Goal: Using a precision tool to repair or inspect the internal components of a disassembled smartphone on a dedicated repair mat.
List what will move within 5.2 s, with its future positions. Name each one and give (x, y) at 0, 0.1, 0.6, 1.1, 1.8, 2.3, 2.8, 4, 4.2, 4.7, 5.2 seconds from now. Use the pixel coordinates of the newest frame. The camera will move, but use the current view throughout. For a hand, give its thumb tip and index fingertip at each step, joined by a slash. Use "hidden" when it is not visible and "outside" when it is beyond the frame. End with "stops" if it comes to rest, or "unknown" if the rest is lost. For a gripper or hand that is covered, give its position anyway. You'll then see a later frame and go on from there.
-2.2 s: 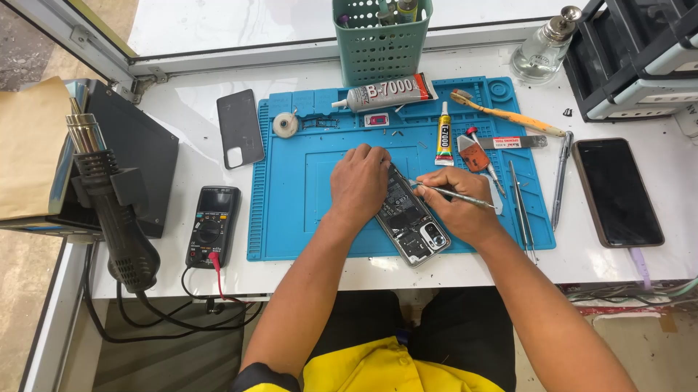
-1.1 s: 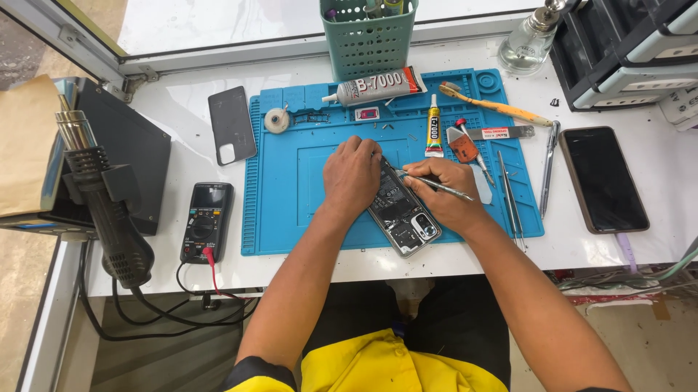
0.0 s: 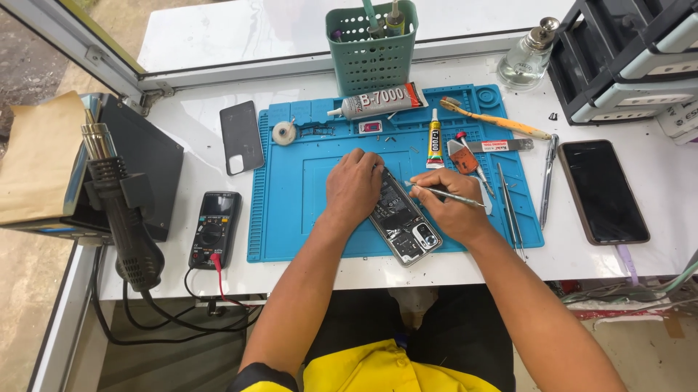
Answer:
left hand: (379, 166)/(378, 164) (379, 166)/(379, 164) (379, 167)/(379, 166) (382, 168)/(379, 167) (397, 179)/(396, 179) (399, 173)/(388, 178) (397, 169)/(387, 176) (392, 173)/(394, 168) (397, 177)/(397, 175) (396, 172)/(397, 172) (400, 165)/(393, 168)

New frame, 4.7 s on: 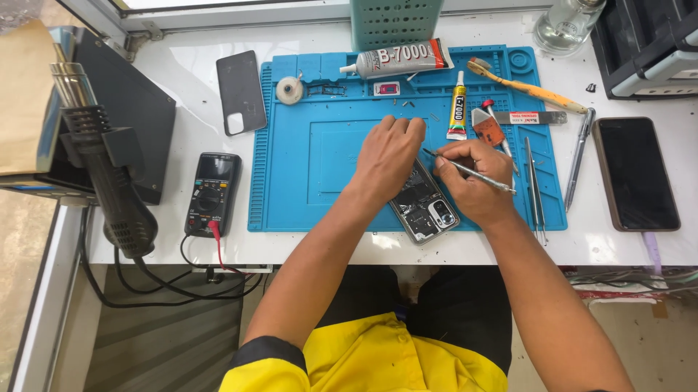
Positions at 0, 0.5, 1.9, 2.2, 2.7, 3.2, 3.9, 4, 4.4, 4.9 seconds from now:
left hand: (414, 140)/(416, 140) (420, 133)/(413, 135) (448, 266)/(468, 251) (406, 103)/(412, 101) (396, 122)/(399, 122) (397, 127)/(402, 128) (396, 126)/(397, 126) (394, 128)/(392, 125) (396, 135)/(392, 135) (398, 135)/(394, 137)

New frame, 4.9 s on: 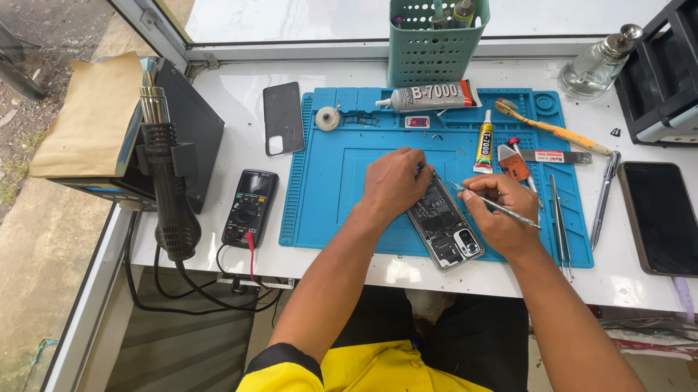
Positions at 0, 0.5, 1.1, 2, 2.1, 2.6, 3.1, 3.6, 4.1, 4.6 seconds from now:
left hand: (427, 165)/(422, 166) (427, 165)/(422, 167) (427, 165)/(422, 167) (426, 166)/(423, 166) (427, 166)/(424, 165) (425, 165)/(423, 164) (421, 163)/(419, 164) (422, 164)/(422, 166) (413, 164)/(423, 163) (414, 163)/(422, 161)

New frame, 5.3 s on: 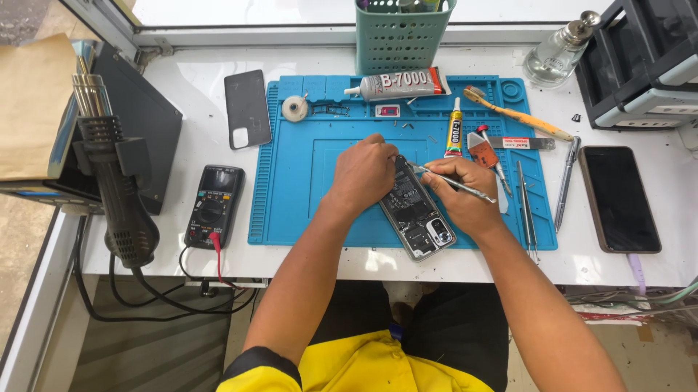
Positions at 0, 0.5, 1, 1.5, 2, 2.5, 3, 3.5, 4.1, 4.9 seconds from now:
left hand: (385, 156)/(395, 156) (385, 156)/(394, 154) (387, 157)/(395, 154) (394, 164)/(395, 156) (397, 165)/(394, 156) stops

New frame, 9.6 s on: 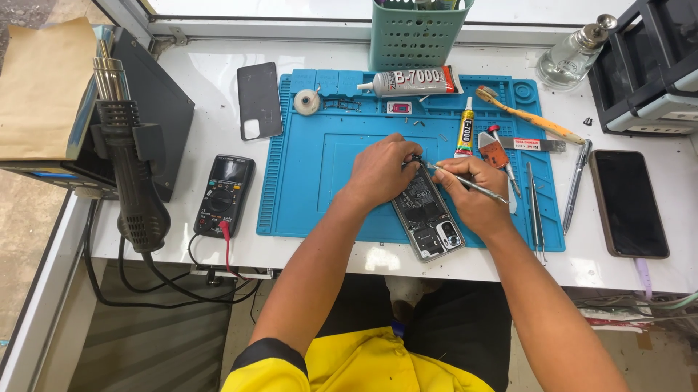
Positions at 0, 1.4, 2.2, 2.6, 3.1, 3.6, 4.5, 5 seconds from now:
disassembled smartphone with exposed internals: (421, 209) (421, 209) (421, 209) (421, 208) (432, 206) (389, 193) (379, 189) (380, 189)
silver precision knife: (466, 182) (474, 182) (471, 185) (474, 186) (495, 186) (490, 190) (469, 225) (468, 220)
left hand: (413, 165)/(418, 152) (421, 133)/(413, 160) (416, 298)/(420, 302) (420, 207)/(379, 204) (464, 219)/(424, 157) (387, 220)/(409, 163) (420, 199)/(421, 161) (422, 198)/(422, 164)
right hand: (438, 169)/(445, 171) (444, 164)/(450, 168) (444, 168)/(450, 172) (447, 165)/(453, 166) (470, 159)/(475, 163) (464, 168)/(467, 168) (446, 198)/(453, 211) (446, 194)/(450, 207)

